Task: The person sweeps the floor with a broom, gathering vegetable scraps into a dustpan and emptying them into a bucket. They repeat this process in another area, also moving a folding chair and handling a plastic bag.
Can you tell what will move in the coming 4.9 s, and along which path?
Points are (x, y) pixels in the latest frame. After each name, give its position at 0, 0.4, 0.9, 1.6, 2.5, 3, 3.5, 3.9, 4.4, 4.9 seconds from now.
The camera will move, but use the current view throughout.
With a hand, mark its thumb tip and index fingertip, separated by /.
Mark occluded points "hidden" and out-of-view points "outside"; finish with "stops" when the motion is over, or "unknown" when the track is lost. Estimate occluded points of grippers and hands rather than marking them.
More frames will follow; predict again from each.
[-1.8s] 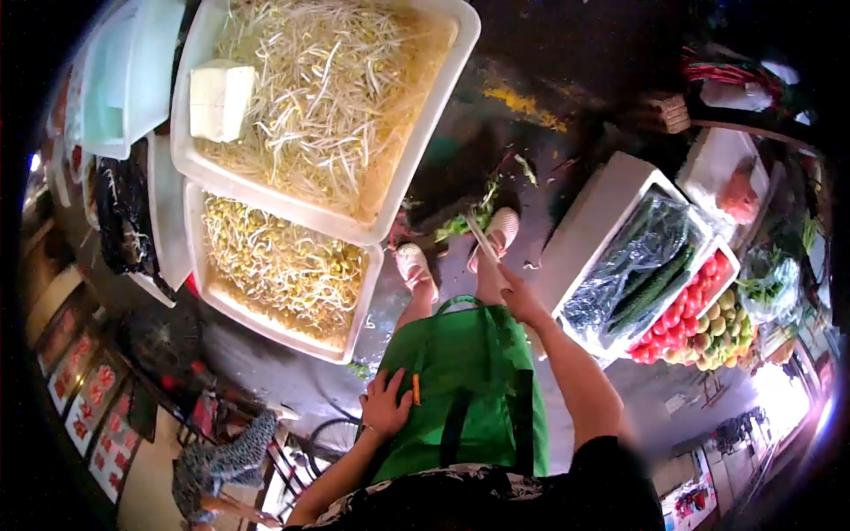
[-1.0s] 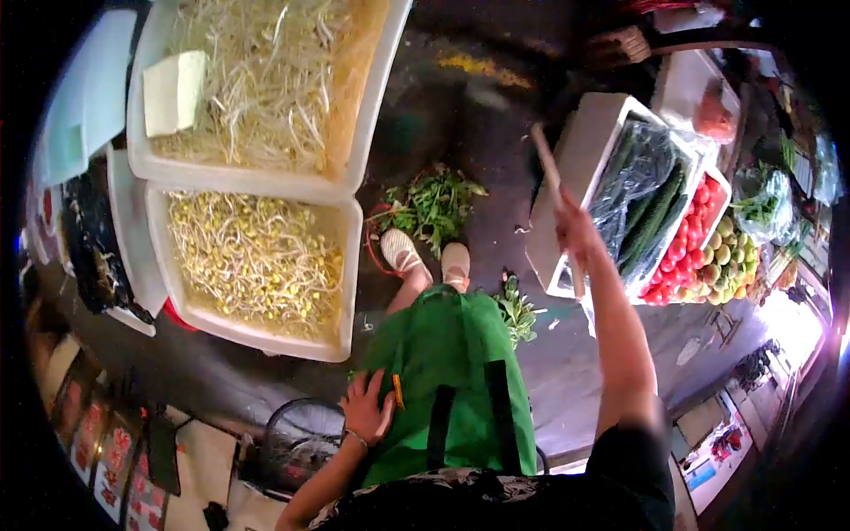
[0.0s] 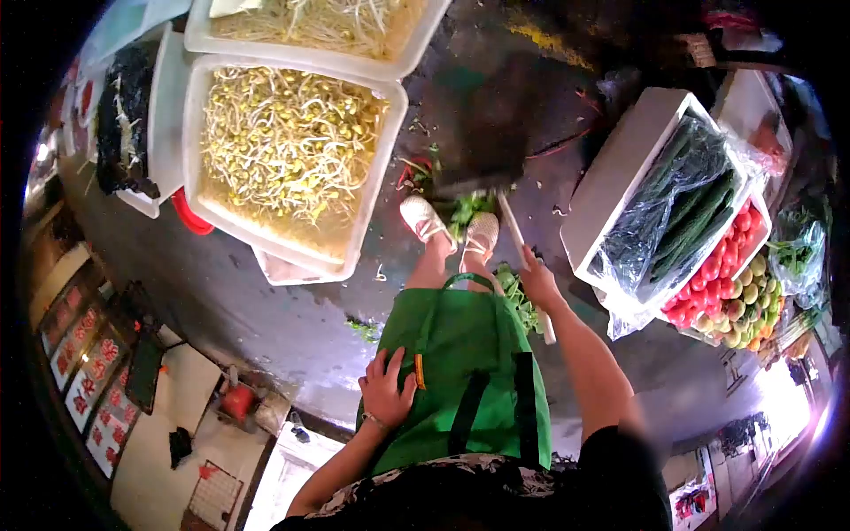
broom with white handle: (513, 226) (515, 140) (491, 303) (448, 294) (494, 359) (484, 437) (397, 453) (365, 438) (411, 460) (381, 441)
large pile of leafy vegetable scraps: (467, 210) (465, 208) (497, 303) (511, 299) stops
left hand: (413, 380)/(400, 351) (391, 388)/(384, 364) (334, 385)/(334, 362) (352, 406)/(350, 388) (361, 399)/(358, 378) (343, 362)/(352, 352) (286, 355)/(292, 344) (345, 397)/(353, 383) (457, 473)/(465, 464) (510, 438)/(512, 432)
right hand: (526, 270)/(526, 242) (513, 187)/(522, 165) (500, 345)/(505, 324) (449, 334)/(453, 318) (482, 369)/(477, 367) (462, 453)/(465, 448) (378, 455)/(376, 458) (357, 442)/(354, 446) (386, 462)/(382, 461) (369, 439)/(366, 440)

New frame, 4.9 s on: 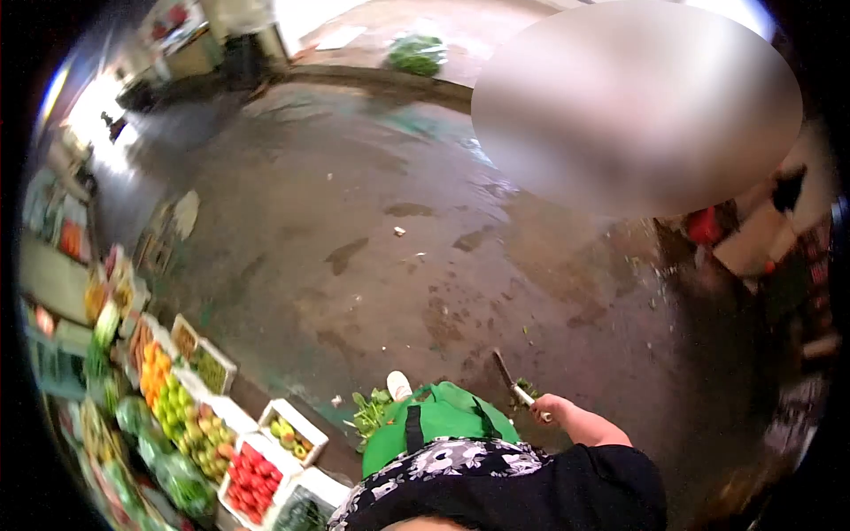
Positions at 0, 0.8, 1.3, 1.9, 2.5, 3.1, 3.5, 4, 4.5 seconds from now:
broom with white handle: (521, 393) (503, 429) (461, 414) (423, 363) (421, 189) (352, 128) (328, 87) (269, 63) (228, 63)
left hand: (373, 491)/(373, 488) (344, 337)/(351, 328) (303, 297)/(308, 292) (270, 291)/(275, 289) (276, 301)/(278, 303) (230, 159)/(231, 161) (246, 161)/(248, 163) (216, 120)/(217, 121) (231, 65)/(238, 66)
right hand: (530, 411)/(533, 413) (494, 442)/(495, 445) (447, 433)/(448, 436) (431, 378)/(427, 380) (432, 206)/(431, 207) (365, 123)/(363, 128) (334, 86)/(335, 86) (274, 62)/(275, 62) (230, 55)/(231, 59)

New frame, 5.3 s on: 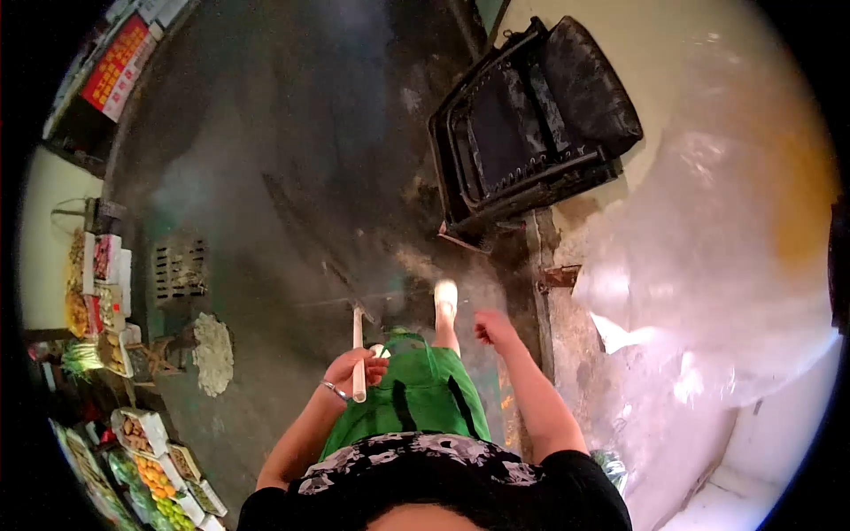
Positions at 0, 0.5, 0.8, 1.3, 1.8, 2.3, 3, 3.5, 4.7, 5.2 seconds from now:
broom with white handle: (357, 327) (452, 188) (483, 169) (506, 167) (510, 165) (507, 163) (420, 179) (396, 192) (315, 376) (258, 442)
long-handled dirty dustpan: (467, 236) (467, 236) (466, 236) (466, 239) (480, 263) (509, 295) (438, 267) (409, 260) (353, 453) (418, 498)
left hand: (368, 350)/(378, 356) (474, 202)/(482, 207) (519, 189)/(519, 193) (543, 184)/(534, 189) (544, 182)/(535, 186) (529, 179)/(535, 184) (439, 194)/(443, 196) (428, 253)/(417, 238) (386, 505)/(383, 502) outside
right hand: (476, 315)/(473, 312) (515, 234)/(528, 223) (517, 232)/(529, 222) (530, 246)/(540, 238) (515, 262)/(522, 255) (520, 285)/(523, 275) (477, 277)/(480, 277) (413, 225)/(405, 257) (346, 367)/(347, 371) (269, 425)/(269, 424)

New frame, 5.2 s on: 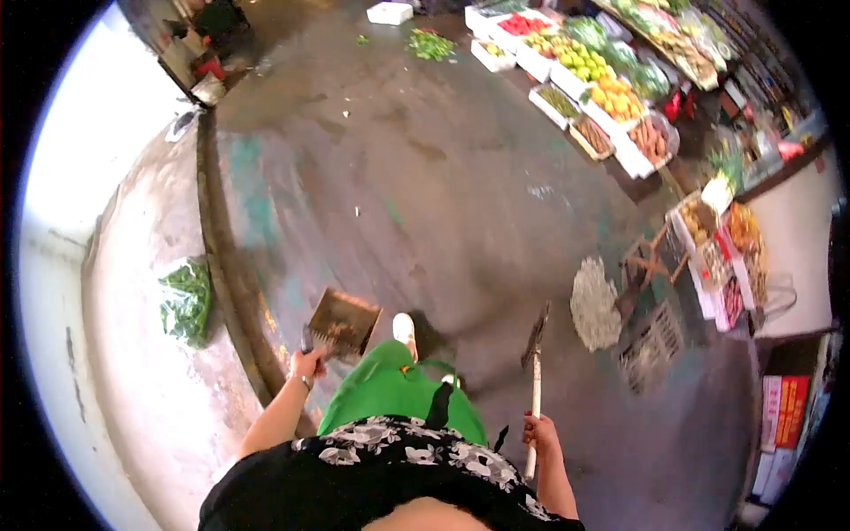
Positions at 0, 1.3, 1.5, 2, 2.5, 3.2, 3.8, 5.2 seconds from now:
broom with white handle: (537, 376) (467, 52) (454, 36) (460, 35) outside (435, 6) (430, 21) (421, 17)
long-handled dirty dustpan: (343, 323) (355, 120) (356, 107) (360, 42) (381, 11) (412, 27) (414, 29) (406, 22)
left hand: (322, 347)/(317, 355) (327, 128)/(326, 133) (335, 109)/(333, 112) (344, 46)/(342, 49) (370, 14)/(368, 15) (414, 26)/(414, 27) (416, 30)/(415, 31) (415, 19)/(413, 22)
right hand: (527, 419)/(527, 417) (487, 75)/(488, 73) (465, 49)/(465, 50) (466, 39)/(467, 40) (455, 4)/(456, 6) (447, 7)/(448, 8) (445, 17)/(443, 18) (430, 13)/(429, 16)

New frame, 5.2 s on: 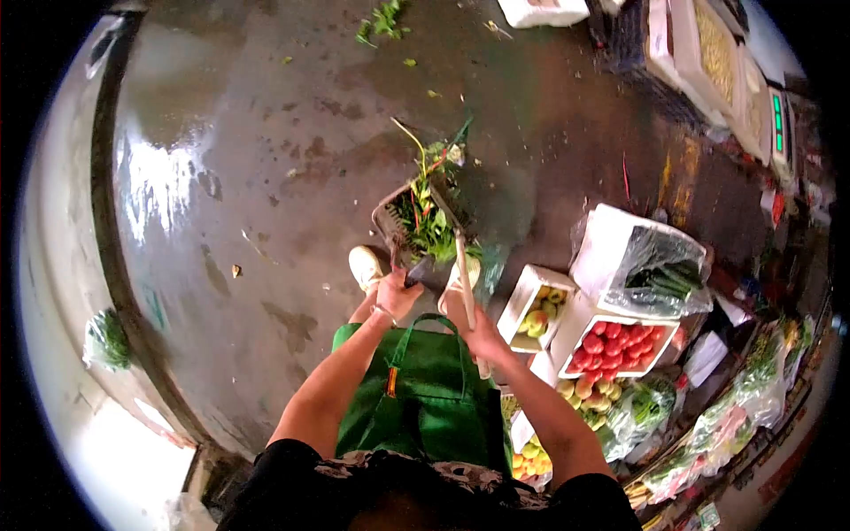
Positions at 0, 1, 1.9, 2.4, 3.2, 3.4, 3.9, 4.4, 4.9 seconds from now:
broom with white handle: (462, 260) (163, 29) hidden hidden hidden hidden hidden hidden hidden
long-handled dirty dustpan: (416, 223) (109, 77) hidden hidden hidden hidden hidden hidden hidden
large pile of leafy vegetable scraps: (430, 223) (226, 59) hidden hidden hidden hidden hidden hidden hidden
left hand: (419, 286)/(411, 277) (116, 111)/(123, 107) unknown
right hand: (462, 328)/(471, 296) (169, 78)/(184, 60) unknown

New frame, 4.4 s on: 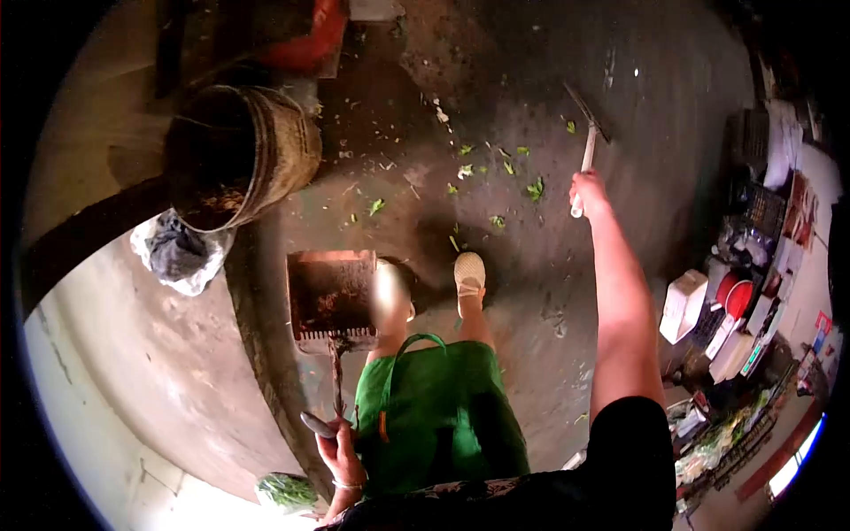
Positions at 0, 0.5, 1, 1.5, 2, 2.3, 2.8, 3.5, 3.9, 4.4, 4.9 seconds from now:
broom with white handle: (588, 149) (483, 236) (435, 229) (388, 169) (569, 235) (475, 273) (561, 293) (335, 340) (328, 324) (450, 393) (482, 452)
long-handled dirty dustpan: (332, 299) (330, 286) (313, 294) (308, 307) (321, 331) (339, 324) (337, 306) (301, 288) (294, 298) (247, 418) hidden
small pile of green leaf bits: (491, 179) (430, 213) (405, 213) (405, 213) (405, 213) (416, 220) (433, 237) (304, 281) (300, 288) (256, 392) hidden
left hand: (344, 427)/(340, 422) (341, 406)/(336, 403) (335, 409)/(330, 407) (340, 418)/(336, 416) (348, 425)/(348, 425) (351, 427)/(348, 425) (308, 402)/(297, 388) (268, 328)/(263, 318) (269, 335)/(265, 334) (197, 454)/(207, 455) (217, 497)/(204, 491)
right hand: (568, 180)/(572, 181) (496, 323)/(508, 287) (469, 302)/(467, 264) (417, 218)/(420, 191) (559, 302)/(567, 278) (468, 333)/(485, 303) (532, 327)/(540, 314) (364, 407)/(369, 375) (342, 388)/(348, 359) (440, 462)/(454, 438) (443, 497)/(462, 478)

